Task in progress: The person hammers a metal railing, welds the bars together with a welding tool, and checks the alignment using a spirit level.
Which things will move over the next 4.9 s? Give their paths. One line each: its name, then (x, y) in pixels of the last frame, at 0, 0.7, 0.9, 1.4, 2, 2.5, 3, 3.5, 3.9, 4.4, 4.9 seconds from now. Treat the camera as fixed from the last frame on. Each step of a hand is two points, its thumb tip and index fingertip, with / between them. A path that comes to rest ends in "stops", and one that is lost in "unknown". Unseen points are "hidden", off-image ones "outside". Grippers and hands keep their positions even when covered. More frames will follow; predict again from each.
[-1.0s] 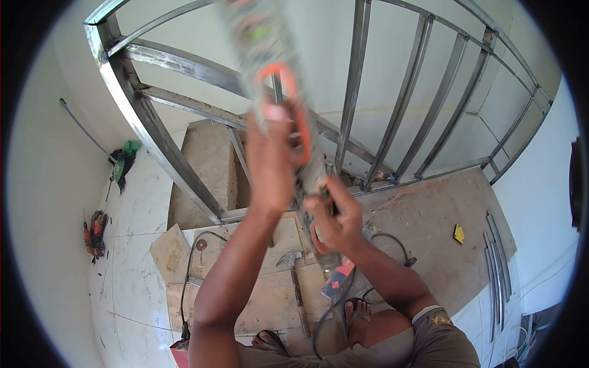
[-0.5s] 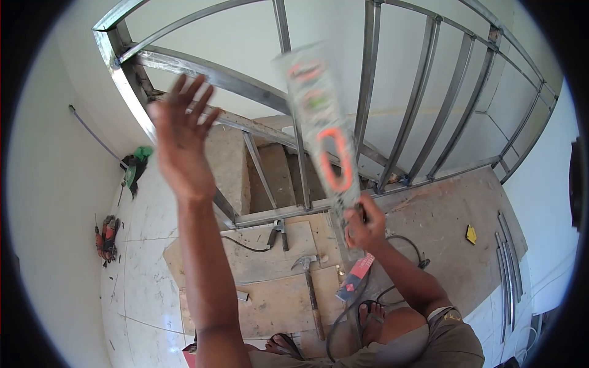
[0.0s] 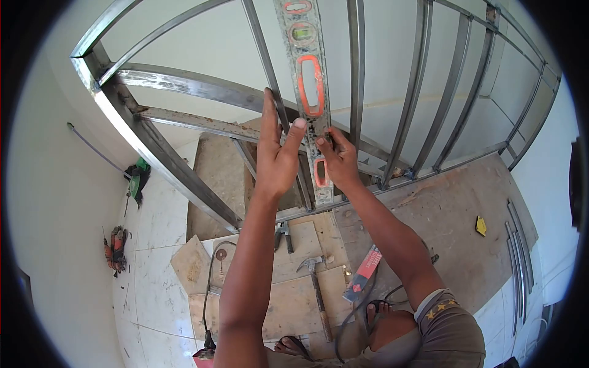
grey spirit level with orange grips: (313, 110) (301, 109) stops
left hand: (300, 119)/(267, 95) (307, 125)/(268, 95) (305, 125)/(267, 96) (293, 144)/(275, 118) (301, 156)/(279, 130) (251, 115)/(240, 101) (185, 42)/(191, 33) (214, 38)/(215, 29) (219, 24)/(220, 26) (186, 34)/(193, 28) (230, 22)/(231, 24)
right hand: (319, 140)/(318, 132) (308, 144)/(317, 137) (310, 143)/(322, 133) (308, 139)/(318, 113) (311, 139)/(319, 109) (313, 141)/(315, 109) stops

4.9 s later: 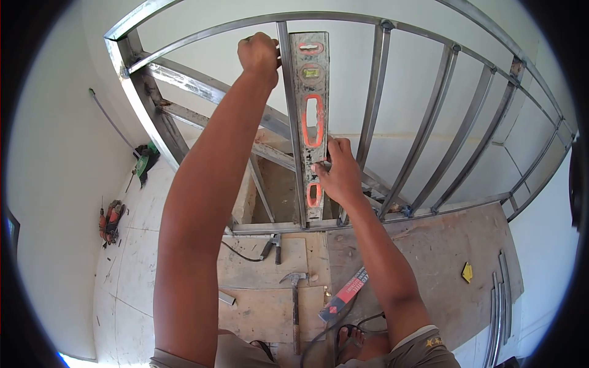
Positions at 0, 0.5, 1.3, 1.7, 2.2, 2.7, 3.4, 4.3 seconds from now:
left hand: (262, 39)/(263, 40) (235, 45)/(243, 41) (259, 41)/(261, 41) (266, 71)/(267, 70) (291, 145)/(284, 127) (287, 145)/(281, 126) (247, 43)/(242, 40) (298, 160)/(289, 139)

